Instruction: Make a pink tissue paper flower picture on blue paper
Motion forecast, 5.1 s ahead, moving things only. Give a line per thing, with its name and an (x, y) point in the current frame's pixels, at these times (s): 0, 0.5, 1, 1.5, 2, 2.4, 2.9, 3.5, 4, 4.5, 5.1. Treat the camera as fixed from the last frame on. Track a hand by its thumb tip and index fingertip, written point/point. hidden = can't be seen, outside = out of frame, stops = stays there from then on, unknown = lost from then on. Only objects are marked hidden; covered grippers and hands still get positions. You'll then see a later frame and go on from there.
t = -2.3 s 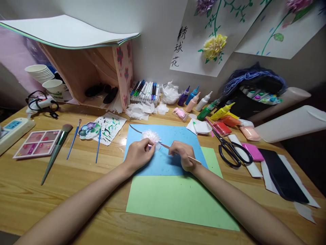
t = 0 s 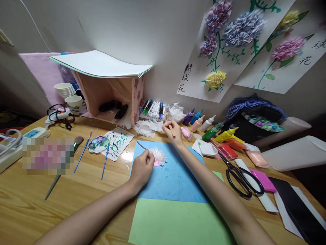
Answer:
wooden craft stick: (170, 129) (183, 165) (185, 170) (188, 170) (183, 175) (176, 165) (176, 152) (179, 165) (171, 148) (188, 142) (160, 132)
small white tissue piece: (166, 126) (167, 167) (170, 178) (165, 165) (166, 165) (165, 163) (165, 162) (163, 163) hidden hidden hidden
left hand: (153, 154)/(151, 163) (164, 164)/(163, 166) (168, 175)/(168, 178) (164, 163)/(162, 164) (163, 161)/(162, 162) (162, 158)/(160, 160) (158, 154)/(156, 161) (157, 154)/(156, 161) (158, 155)/(156, 162) (157, 155)/(155, 163) (156, 154)/(154, 163)
right hand: (164, 127)/(166, 127) (172, 166)/(175, 167) (177, 163)/(172, 173) (184, 163)/(177, 174) (175, 170)/(172, 177) (171, 154)/(175, 169) (168, 143)/(172, 160) (173, 156)/(175, 172) (163, 140)/(168, 154) (174, 135)/(176, 148) (159, 130)/(157, 130)

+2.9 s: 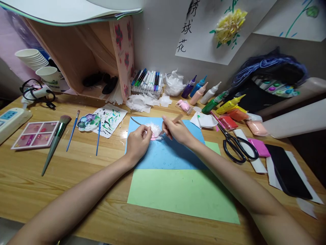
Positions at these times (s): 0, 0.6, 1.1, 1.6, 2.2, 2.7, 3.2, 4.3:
wooden craft stick: (171, 125) (174, 138) (165, 121) (184, 113) (154, 106) (186, 125) (192, 126) (175, 147)
small white tissue piece: hidden hidden hidden hidden (150, 103) (161, 126) (171, 156) (159, 138)
small white tissue piece: hidden hidden hidden hidden hidden (168, 123) (177, 122) (176, 123)
left hand: (151, 129)/(150, 136) (151, 129)/(150, 136) (151, 129)/(150, 137) (150, 130)/(149, 138) (149, 129)/(147, 138) (156, 131)/(157, 131) (167, 153)/(165, 155) (152, 129)/(153, 135)
right hand: (162, 116)/(167, 134) (168, 129)/(169, 144) (156, 113)/(162, 128) (169, 106)/(171, 121) (153, 104)/(150, 104) (171, 125)/(176, 124) (182, 122)/(185, 122) (169, 143)/(165, 148)

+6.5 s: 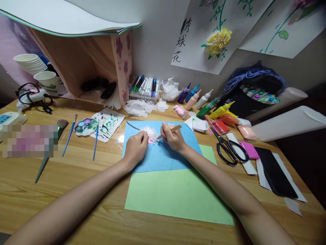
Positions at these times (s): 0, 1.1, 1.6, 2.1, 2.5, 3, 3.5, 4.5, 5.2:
wooden craft stick: (170, 131) (172, 122) (182, 131) (182, 134) (182, 129) (182, 130) (166, 149) (162, 151) (159, 154)
small white tissue piece: hidden hidden (174, 126) (175, 131) (172, 132) (169, 133) (152, 149) (147, 144) (147, 144)
left hand: (147, 133)/(146, 144) (146, 134)/(145, 144) (145, 135)/(147, 145) (145, 136)/(146, 145) (139, 134)/(141, 144) (138, 133)/(140, 142) (149, 148)/(148, 148) (142, 145)/(142, 146) (143, 139)/(144, 139)
right hand: (163, 124)/(165, 137) (167, 113)/(169, 126) (177, 130)/(177, 130) (176, 134)/(177, 131) (176, 130)/(177, 128) (173, 131)/(176, 129) (156, 148)/(158, 147) (156, 145)/(151, 151) (153, 150)/(150, 156)

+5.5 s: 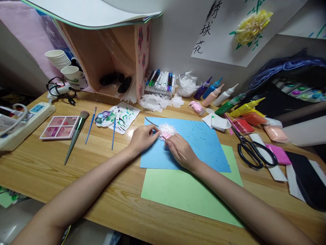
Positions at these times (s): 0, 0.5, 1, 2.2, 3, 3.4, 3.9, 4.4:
wooden craft stick: (175, 148) (176, 144) (173, 131) (171, 121) (199, 123) (193, 121) (193, 112) (197, 123)
blue paper sheet with tissue flower: (182, 144) (182, 144) (182, 144) (182, 144) (181, 143) (180, 145) (185, 136) (185, 136)
small white tissue piece: hidden hidden hidden hidden hidden (149, 103) (145, 95) (168, 131)
left hand: (159, 133)/(159, 133) (158, 131)/(158, 132) (159, 131)/(157, 132) (159, 132)/(157, 133) (150, 123)/(151, 129) (151, 105)/(149, 98) (147, 93)/(147, 96) (165, 132)/(165, 133)
right hand: (168, 143)/(166, 149) (171, 137)/(170, 147) (167, 123)/(168, 136) (167, 113)/(167, 128) (203, 111)/(202, 125) (195, 108)/(197, 121) (192, 102)/(194, 114) (197, 110)/(191, 128)

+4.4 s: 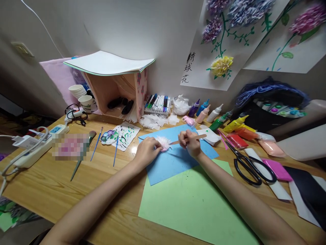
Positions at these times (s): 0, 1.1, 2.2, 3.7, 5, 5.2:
wooden craft stick: (188, 140) (166, 133) (166, 120) (184, 154) (162, 128) (163, 129)
small white tissue piece: hidden hidden (159, 125) (167, 148) (162, 143) hidden
left hand: (163, 148)/(162, 149) (149, 136)/(151, 141) (149, 137)/(150, 143) (162, 146)/(161, 148) (154, 141)/(155, 145) (154, 142)/(155, 147)
right hand: (186, 129)/(185, 144) (159, 127)/(164, 139) (160, 124)/(161, 123) (185, 150)/(177, 158) (154, 120)/(160, 133) (154, 123)/(162, 135)

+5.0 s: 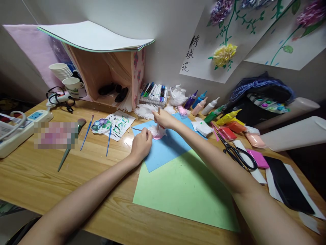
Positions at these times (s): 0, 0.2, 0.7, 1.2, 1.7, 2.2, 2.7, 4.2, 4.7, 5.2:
wooden craft stick: (158, 118) (159, 120) (175, 129) (167, 115) (168, 114) (164, 115) (160, 113) (176, 140) stops
blue paper sheet with tissue flower: (164, 140) (168, 146) (171, 146) stops
small white tissue piece: hidden hidden hidden hidden hidden hidden (155, 116) (164, 140) stops
left hand: (150, 132)/(150, 136) (149, 132)/(150, 137) (150, 132)/(150, 138) (149, 132)/(149, 139) (149, 132)/(148, 139) (149, 132)/(149, 139) (149, 132)/(150, 138) (163, 143)/(162, 144) (160, 139)/(159, 141) (159, 137)/(156, 142)
right hand: (150, 109)/(156, 123) (150, 112)/(158, 125) (170, 118)/(174, 135) (162, 114)/(160, 116) (164, 118)/(164, 117) (162, 118)/(162, 117) (159, 117)/(158, 115) (170, 136)/(172, 145) (170, 138)/(174, 148) (169, 136)/(172, 146)

